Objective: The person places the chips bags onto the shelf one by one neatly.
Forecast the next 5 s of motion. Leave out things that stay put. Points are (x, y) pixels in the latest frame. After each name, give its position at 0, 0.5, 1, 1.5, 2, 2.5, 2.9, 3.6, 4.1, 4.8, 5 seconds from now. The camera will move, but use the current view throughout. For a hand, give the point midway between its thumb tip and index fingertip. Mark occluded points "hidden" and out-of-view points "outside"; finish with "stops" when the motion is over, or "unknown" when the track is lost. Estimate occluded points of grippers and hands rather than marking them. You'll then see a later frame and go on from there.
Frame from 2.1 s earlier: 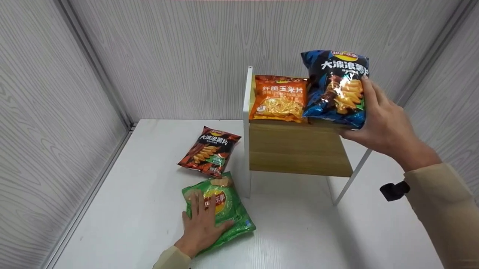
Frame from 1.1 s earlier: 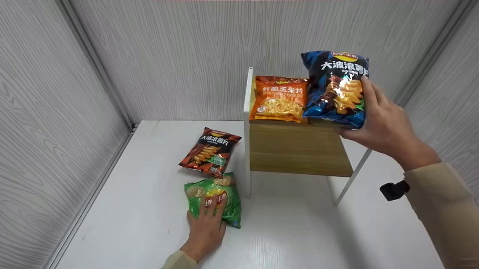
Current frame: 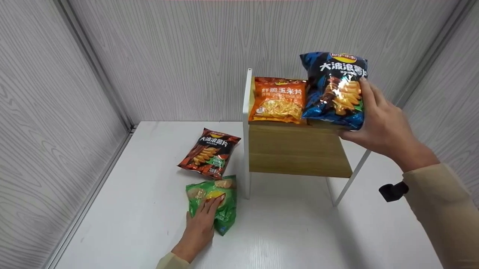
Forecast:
green Lay's chips bag: (213, 205) (212, 203) (212, 202) (215, 200) (214, 197) (219, 196) (244, 191) (265, 181) (288, 167) (295, 165) (298, 165)
left hand: (214, 206) (206, 201) (201, 198) (199, 194) (195, 191) (201, 191) (223, 185) (243, 175) (263, 162) (294, 163) (299, 162)

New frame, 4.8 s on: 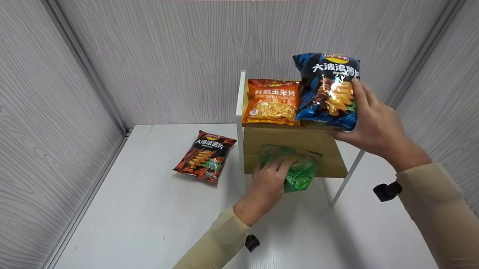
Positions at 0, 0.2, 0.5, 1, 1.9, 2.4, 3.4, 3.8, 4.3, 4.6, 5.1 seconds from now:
green Lay's chips bag: (290, 167) (293, 166) (298, 165) (310, 160) (316, 154) stops
left hand: (289, 164) (294, 164) (304, 166) (315, 168) (324, 152) (325, 153) (307, 150) (289, 166) (261, 190) (241, 191) (219, 179)

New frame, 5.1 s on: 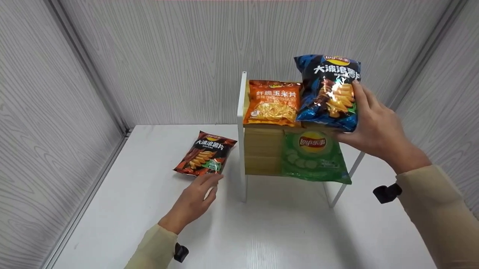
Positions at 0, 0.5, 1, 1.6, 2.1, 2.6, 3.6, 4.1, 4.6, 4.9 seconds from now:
red and black chips bag: (207, 157) (207, 157) (207, 157) (207, 156) (206, 157) (209, 165) (211, 186) stops
left hand: (219, 180) (213, 171) (210, 167) (210, 165) (204, 161) (210, 172) (216, 196) (221, 194) (219, 191) (217, 190)

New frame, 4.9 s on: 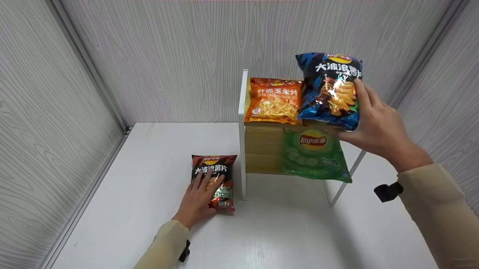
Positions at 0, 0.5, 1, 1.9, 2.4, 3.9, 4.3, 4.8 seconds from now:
red and black chips bag: (212, 183) (212, 184) (210, 183) (206, 183) (205, 184) (224, 212) (245, 213) (262, 215)
left hand: (217, 188) (217, 187) (212, 185) (202, 183) (198, 186) (213, 215) (232, 217) (248, 222)

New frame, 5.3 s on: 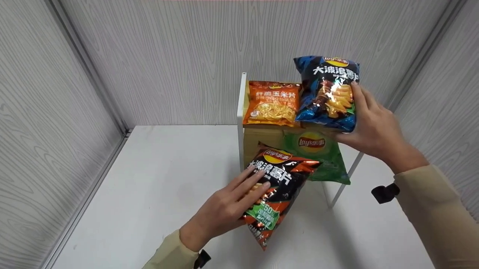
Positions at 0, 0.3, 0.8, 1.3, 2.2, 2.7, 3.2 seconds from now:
red and black chips bag: (272, 191) (278, 173) (271, 155) stops
left hand: (263, 197) (268, 180) (273, 156) (274, 144) (275, 158) (276, 158) (263, 166)

